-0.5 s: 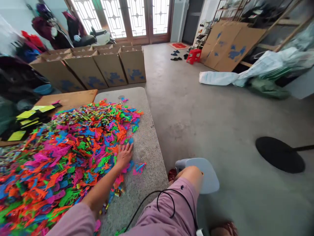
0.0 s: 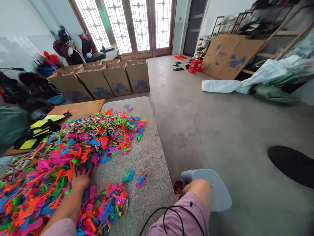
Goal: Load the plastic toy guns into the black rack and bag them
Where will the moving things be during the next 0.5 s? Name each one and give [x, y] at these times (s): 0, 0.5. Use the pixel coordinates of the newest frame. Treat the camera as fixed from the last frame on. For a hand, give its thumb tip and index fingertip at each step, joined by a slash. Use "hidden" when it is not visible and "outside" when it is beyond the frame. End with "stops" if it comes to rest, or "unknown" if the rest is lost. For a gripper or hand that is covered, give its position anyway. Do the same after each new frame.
pile of colorful plastic toy guns: [64, 167] [89, 166]
left hand: [94, 173]/[93, 167] [144, 186]/[145, 175]

